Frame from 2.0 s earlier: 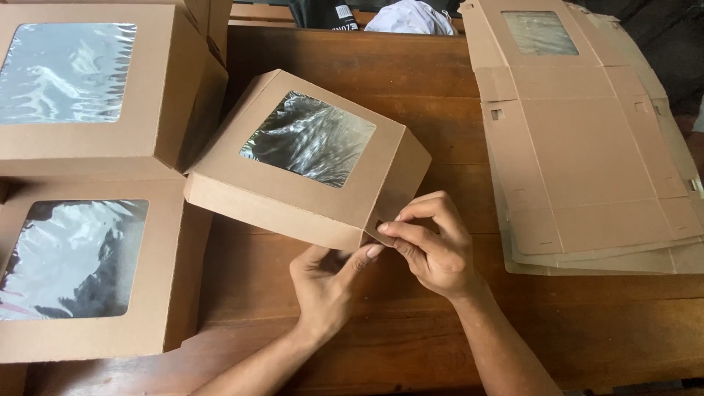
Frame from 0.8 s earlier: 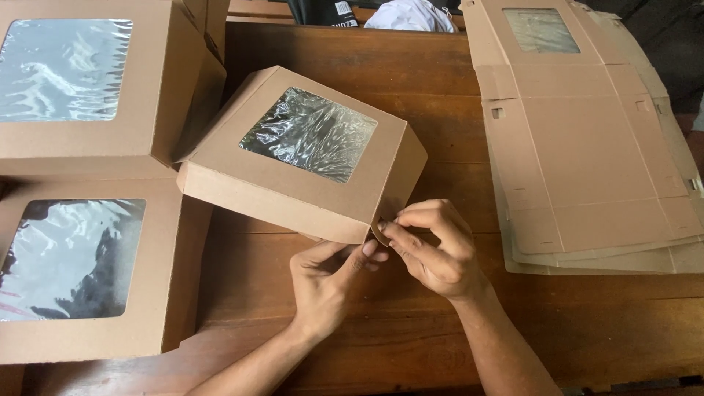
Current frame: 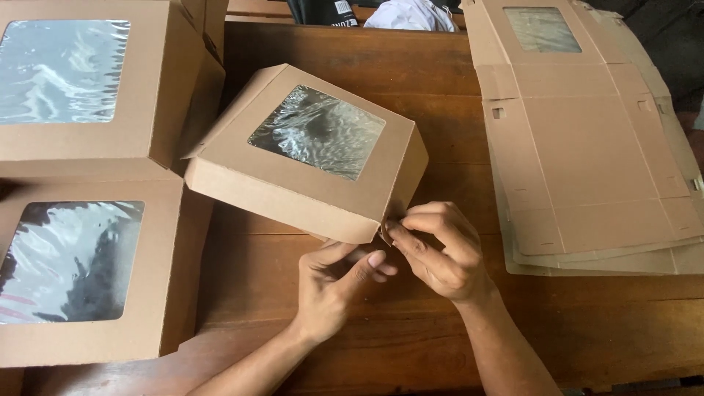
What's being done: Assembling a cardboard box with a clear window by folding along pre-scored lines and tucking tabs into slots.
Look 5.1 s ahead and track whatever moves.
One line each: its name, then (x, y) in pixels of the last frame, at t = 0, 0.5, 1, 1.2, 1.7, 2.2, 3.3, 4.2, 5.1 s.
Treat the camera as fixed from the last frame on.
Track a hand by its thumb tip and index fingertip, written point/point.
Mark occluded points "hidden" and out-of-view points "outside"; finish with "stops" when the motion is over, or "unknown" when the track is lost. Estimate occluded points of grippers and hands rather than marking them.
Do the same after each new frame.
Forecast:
brown cardboard box with clear window: (311, 154) (311, 153) (308, 149) (308, 146) (318, 154) (314, 154) (383, 178) (376, 151) (400, 162)
left hand: (381, 256)/(388, 251) (369, 246)/(380, 250) (381, 259)/(391, 239) (378, 261)/(389, 228) (385, 279)/(384, 253) (387, 281)/(393, 261) (308, 245)/(323, 220) (295, 206)/(287, 188) (329, 229)/(327, 215)
right hand: (392, 224)/(391, 221) (388, 231)/(390, 229) (380, 233)/(383, 221) (383, 231)/(386, 215) (393, 234)/(396, 230) (388, 234)/(392, 227) (500, 188)/(518, 167) (459, 210)/(512, 157) (360, 244)/(357, 239)

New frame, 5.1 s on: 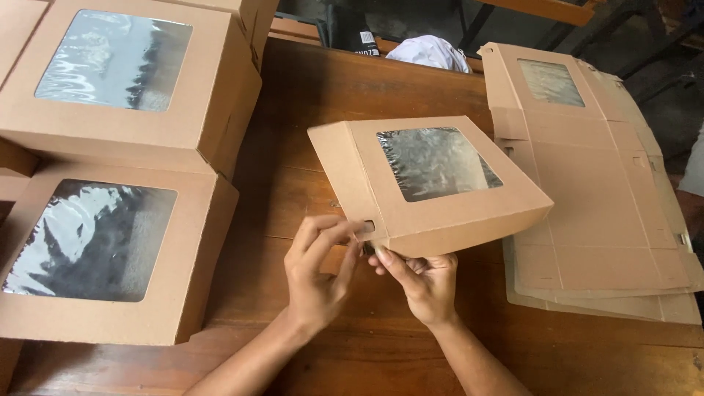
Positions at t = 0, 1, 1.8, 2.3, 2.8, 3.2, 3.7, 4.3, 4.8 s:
brown cardboard box with clear window: (429, 184) (449, 193) (443, 187) (442, 186) (440, 185) (439, 185) (438, 186) (434, 186) (436, 192)
left hand: (357, 238)/(359, 223) (382, 242)/(388, 234) (377, 231)/(382, 231) (379, 233)/(380, 234) (383, 229)/(376, 237) (379, 231)/(374, 238) (377, 236)/(378, 236) (376, 241)/(373, 240) (376, 254)/(378, 248)
right hand: (381, 256)/(378, 251) (407, 258)/(409, 249) (395, 264)/(396, 251) (393, 271)/(397, 255) (399, 287)/(414, 257) (394, 286)/(409, 257) (398, 284)/(411, 253) (393, 274)/(400, 254) (401, 259)/(404, 258)

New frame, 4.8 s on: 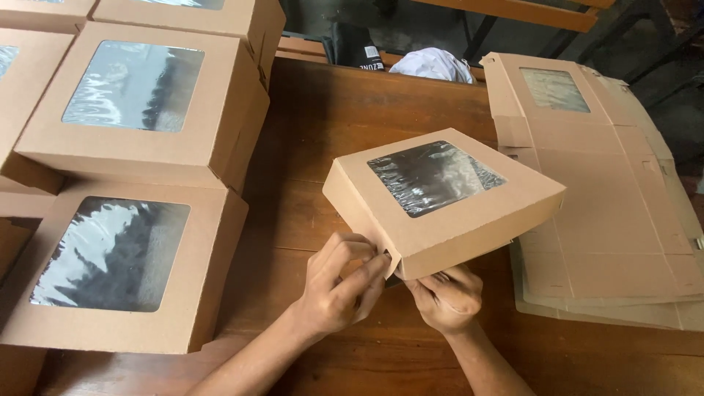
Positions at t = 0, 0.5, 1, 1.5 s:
left hand: (379, 263)/(381, 257) (382, 259)/(380, 256) (386, 263)/(382, 257) (389, 252)/(396, 252)

